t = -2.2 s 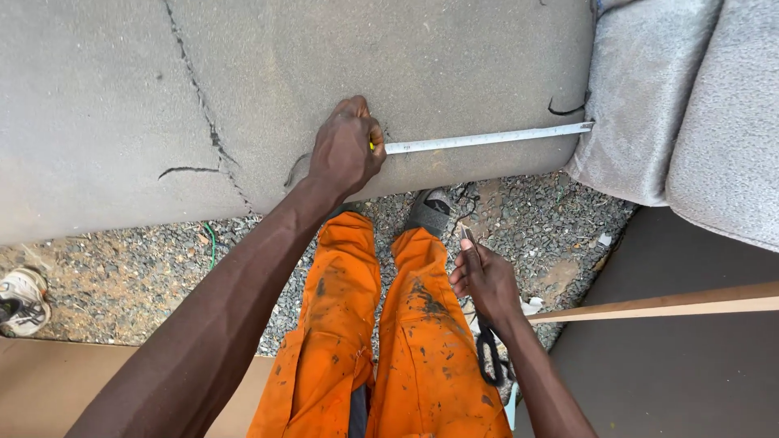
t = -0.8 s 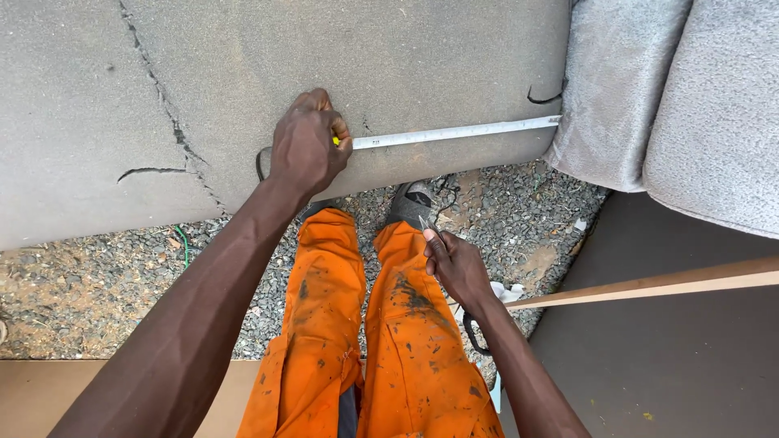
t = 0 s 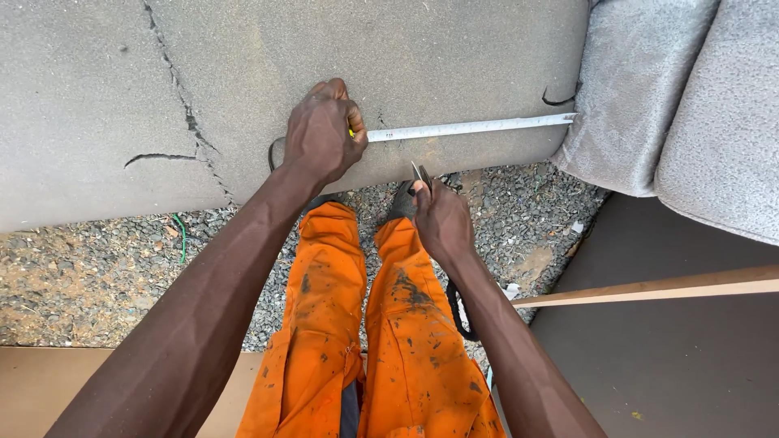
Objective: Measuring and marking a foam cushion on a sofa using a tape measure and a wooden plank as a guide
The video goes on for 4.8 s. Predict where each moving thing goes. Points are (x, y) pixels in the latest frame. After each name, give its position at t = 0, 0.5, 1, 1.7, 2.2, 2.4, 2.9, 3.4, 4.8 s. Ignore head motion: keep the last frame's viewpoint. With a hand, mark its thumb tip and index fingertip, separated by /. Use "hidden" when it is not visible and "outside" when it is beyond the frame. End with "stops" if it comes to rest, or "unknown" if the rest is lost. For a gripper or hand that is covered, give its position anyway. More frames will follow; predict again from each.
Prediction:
yellow tape measure with white blade: (463, 128) (464, 119) (468, 102) (361, 79) (356, 81) (359, 80) (359, 81) (361, 84) outside
large black-handled scissors: (448, 262) (436, 235) (439, 246) (441, 268) (443, 273) (437, 232) (435, 240) (430, 296) outside
left hand: (358, 136)/(357, 137) (356, 132)/(353, 136) (350, 124)/(353, 126) (248, 115)/(239, 116) (248, 114)/(242, 115) (248, 114)/(242, 113) (247, 116)/(237, 115) (254, 117)/(245, 117) outside
right hand: (419, 181)/(417, 204) (414, 157)/(413, 179) (419, 168)/(416, 192) (416, 182)/(411, 200) (411, 190)/(412, 220) (405, 132)/(405, 163) (398, 152)/(407, 182) (412, 233)/(409, 269) outside

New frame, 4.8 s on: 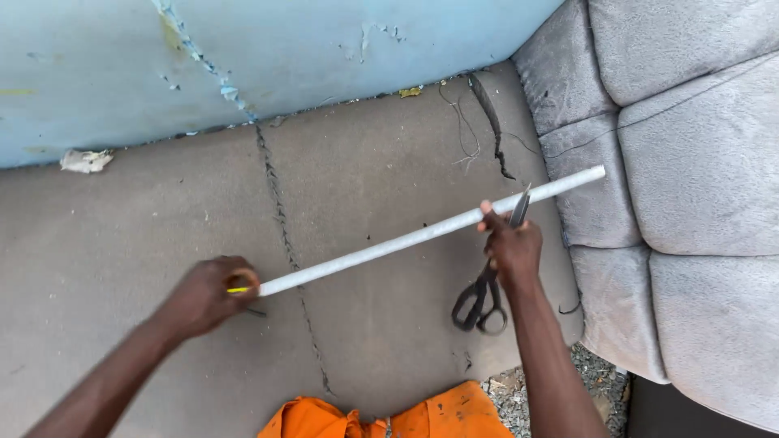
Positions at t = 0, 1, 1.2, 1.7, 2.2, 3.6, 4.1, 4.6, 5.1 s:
yellow tape measure with white blade: (416, 236) (381, 116) (386, 113) (380, 116) stops
large black-handled scissors: (497, 262) (398, 299) (390, 295) (427, 273) (508, 175) (507, 137) (503, 134) (503, 142) (505, 132)
left hand: (258, 294)/(259, 288) (239, 145)/(241, 151) (242, 146)/(248, 150) (241, 147)/(235, 156) (242, 148)/(247, 148) (246, 146)/(249, 147) stops
right hand: (487, 205)/(482, 231) (366, 259)/(375, 283) (355, 255)/(372, 277) (411, 211)/(413, 241) (438, 133)/(440, 149) (431, 116)/(447, 127) (432, 116)/(445, 135) (429, 126)/(443, 145) (438, 123)/(450, 141)

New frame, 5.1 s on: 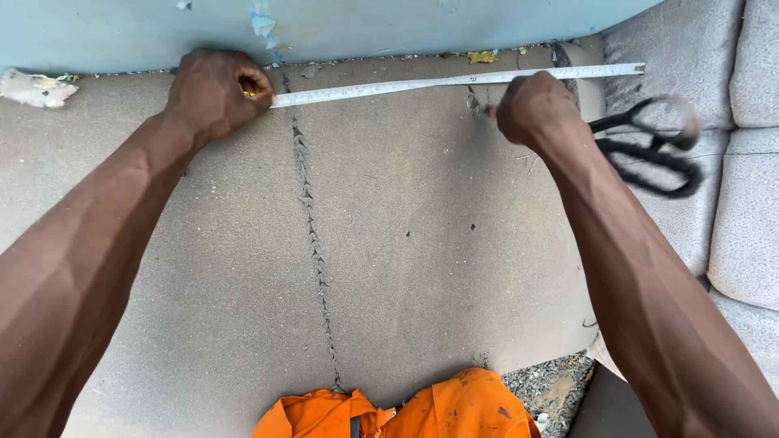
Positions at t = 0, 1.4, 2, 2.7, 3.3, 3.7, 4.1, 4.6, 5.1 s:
yellow tape measure with white blade: (446, 82) (268, 318) (398, 398) (422, 375) (388, 384) (386, 393) (369, 360) (342, 147) (351, 106)
large black-handled scissors: (599, 136) outside outside (507, 392) (505, 396) (512, 414) (522, 398) (519, 180) (508, 149)
left hand: (272, 96)/(273, 99) (184, 385)/(187, 370) (340, 416)/(336, 409) (370, 391)/(365, 393) (294, 399)/(295, 401) (293, 415)/(290, 411) (250, 376)/(247, 366) (212, 158)/(214, 162) (238, 109)/(236, 109)
right hand: (513, 106)/(523, 131) outside (498, 405)/(501, 396) (482, 358)/(490, 351) (481, 362)/(491, 358) (488, 379)/(496, 371) (500, 356)/(506, 340) (480, 128)/(484, 126) (472, 98)/(480, 97)

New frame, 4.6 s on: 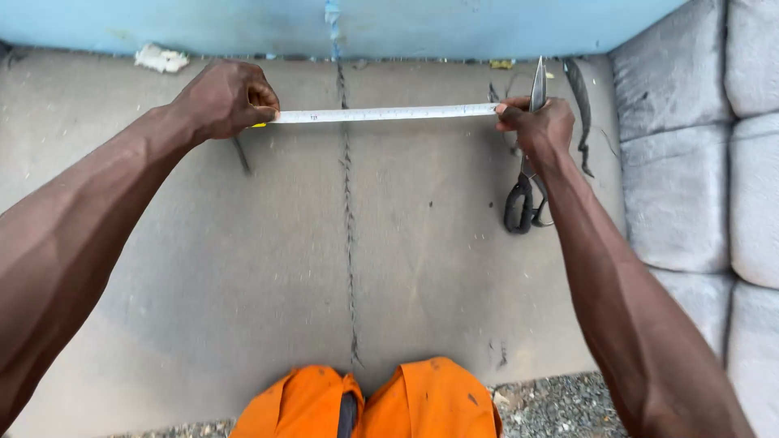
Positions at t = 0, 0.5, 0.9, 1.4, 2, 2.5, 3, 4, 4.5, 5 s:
yellow tape measure with white blade: (377, 113) (388, 93) (381, 93) (375, 91) (410, 151) (315, 367) (236, 381) (263, 347) (260, 350) (255, 354)
large black-handled scissors: (531, 152) (523, 138) (528, 139) (517, 259) (544, 405) outside (382, 436) (373, 394) (370, 405) outside
left hand: (273, 114)/(273, 119) (297, 89)/(296, 89) (295, 86)/(293, 89) (287, 91)/(287, 89) (319, 182)/(319, 185) (210, 405)/(216, 398) (147, 395)/(138, 403) (163, 349)/(163, 352) (166, 350)/(165, 356) (168, 351)/(165, 358)
right hand: (495, 105)/(498, 104) (491, 95)/(498, 94) (510, 83)/(512, 92) (503, 194)/(496, 223) (535, 391)/(516, 410) (477, 411)/(463, 418) (361, 381)/(371, 372) (360, 347)/(366, 346) (350, 347)/(369, 354) (193, 427)/outside

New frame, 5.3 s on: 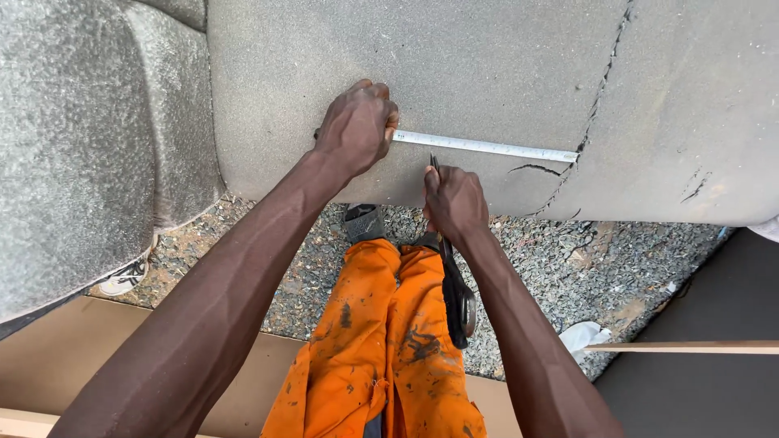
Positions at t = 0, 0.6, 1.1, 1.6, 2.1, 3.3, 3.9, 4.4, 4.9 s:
yellow tape measure with white blade: (483, 146) (483, 145) (484, 146) (483, 147) (485, 146) (484, 145) (483, 144) (481, 144) (499, 136)
large black-handled scissors: (448, 255) (447, 264) (446, 264) (447, 308) (438, 262) (432, 246) (444, 302) (448, 304) (450, 314)
right hand: (427, 171)/(424, 202) (425, 181)/(421, 215) (428, 182)/(422, 215) (425, 231)/(428, 260) (417, 174)/(408, 206) (412, 161)/(411, 195) (420, 218)/(413, 242) (418, 225)/(414, 248) (421, 238)/(418, 263)

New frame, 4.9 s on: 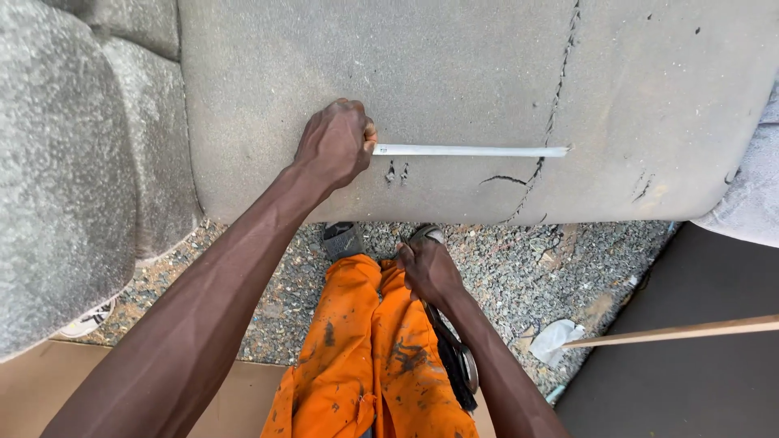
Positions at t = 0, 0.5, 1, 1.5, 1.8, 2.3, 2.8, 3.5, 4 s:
yellow tape measure with white blade: (469, 151) (457, 13) outside outside outside outside outside outside outside
large black-handled scissors: (436, 322) (464, 327) (486, 240) (423, 160) (391, 123) (410, 120) (431, 46) outside outside
left hand: (361, 145)/(364, 153) (339, 12)/(342, 16) outside outside outside outside outside outside outside
right hand: (403, 251)/(402, 275) (438, 243)/(426, 272) (466, 207)/(452, 248) (411, 118)/(390, 150) (369, 74)/(362, 122) (371, 44)/(366, 88) outside/(391, 3) outside outside

